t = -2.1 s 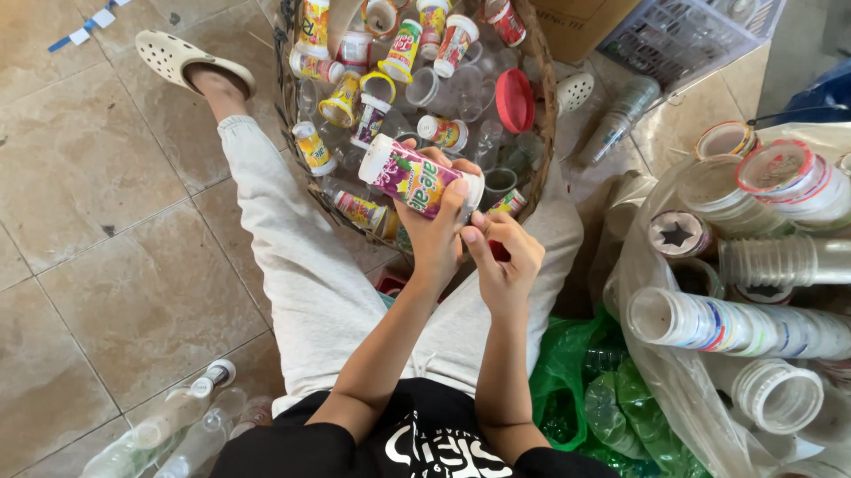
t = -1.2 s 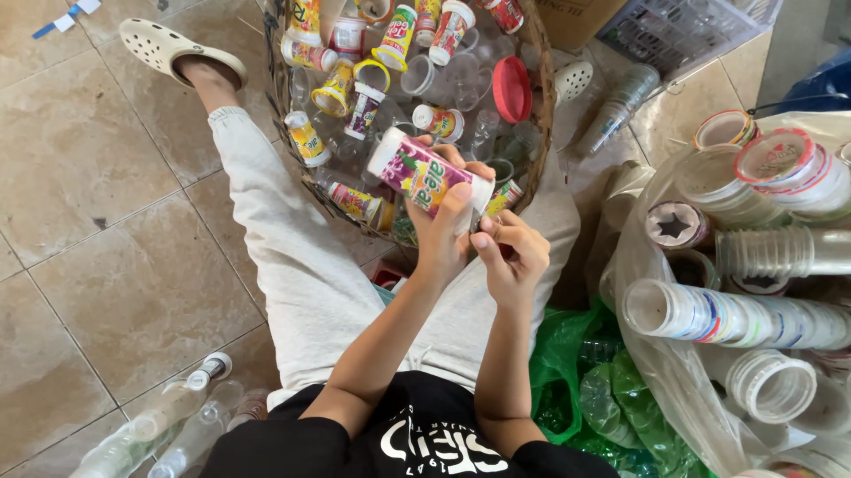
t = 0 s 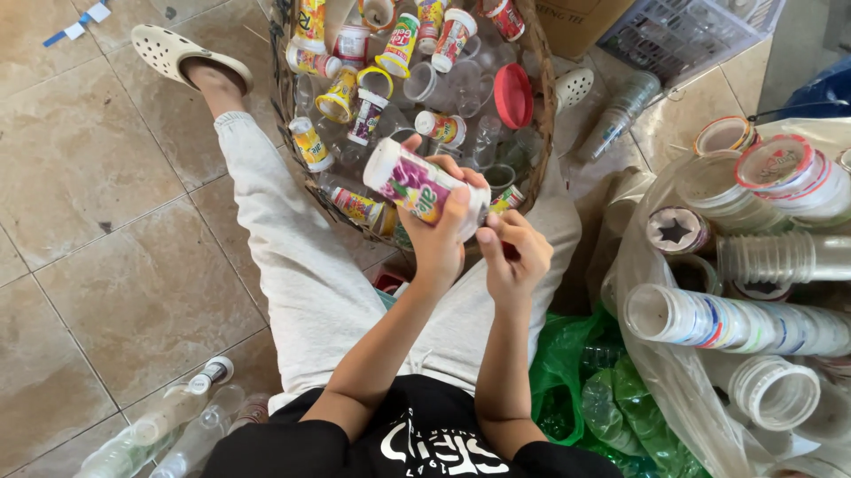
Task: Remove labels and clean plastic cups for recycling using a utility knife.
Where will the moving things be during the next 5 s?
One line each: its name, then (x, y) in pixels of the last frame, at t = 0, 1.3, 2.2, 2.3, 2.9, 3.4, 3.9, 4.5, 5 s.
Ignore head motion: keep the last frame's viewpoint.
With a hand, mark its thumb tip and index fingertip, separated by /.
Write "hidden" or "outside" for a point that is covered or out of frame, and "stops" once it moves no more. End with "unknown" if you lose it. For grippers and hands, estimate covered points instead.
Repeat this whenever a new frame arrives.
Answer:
purple-labelled white plastic cup: (424, 187) (438, 217) (424, 206) (426, 205) (419, 207) (420, 209) (420, 210) (340, 194) (332, 178)
red utility knife: (504, 246) hidden hidden hidden (489, 254) stops
left hand: (468, 189)/(437, 156) (491, 237)/(441, 173) (478, 217)/(424, 165) (478, 212)/(425, 165) (472, 218)/(416, 168) (479, 221)/(422, 167) (478, 238)/(419, 171) (394, 201)/(324, 148) (371, 186)/(315, 130)
right hand: (481, 229)/(481, 228) (506, 244)/(502, 247) (492, 251)/(492, 253) (492, 241)/(488, 248) (496, 226)/(492, 238) (500, 231)/(495, 243) (505, 238)/(495, 248) (469, 218)/(466, 227) (461, 221)/(458, 221)

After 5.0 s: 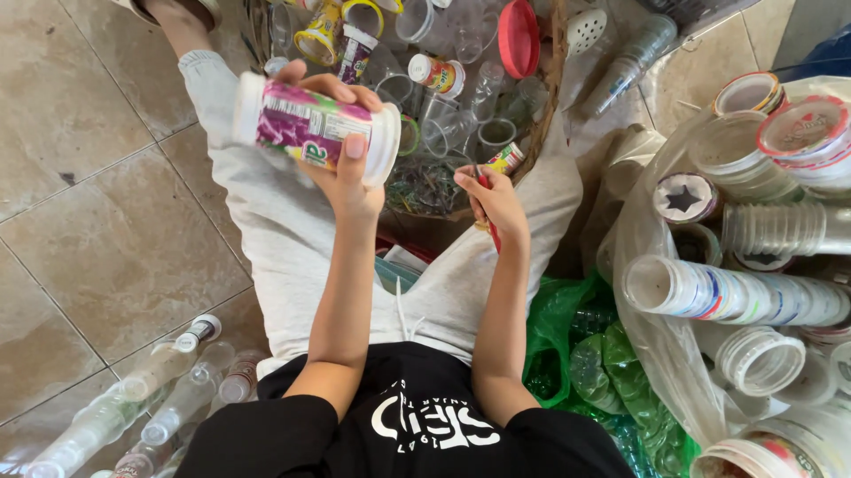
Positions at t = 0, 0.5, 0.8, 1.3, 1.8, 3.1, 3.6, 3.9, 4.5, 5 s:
purple-labelled white plastic cup: (316, 127) (384, 106) (418, 120) (431, 128) (386, 152) (357, 156) (393, 158) (394, 160) (389, 159) (386, 163)
red utility knife: (488, 212) (500, 196) (503, 205) (527, 208) (487, 186) (463, 198) (493, 244) (494, 238) stops
left hand: (362, 139)/(295, 68) (386, 101)/(381, 62) (441, 128)/(423, 96) (475, 170)/(449, 108) (422, 163)/(399, 135) (403, 181)/(356, 124) (428, 209)/(407, 128) (424, 203)/(394, 103) (418, 201)/(396, 117) (417, 202)/(410, 142)
right hand: (461, 177)/(457, 177) (471, 169)/(471, 186) (469, 183)/(478, 180) (498, 181)/(507, 167) (432, 175)/(442, 179) (415, 198)/(417, 201) (422, 240)/(439, 231) (429, 237)/(437, 227) (430, 235)/(434, 227) (435, 227)/(442, 213)

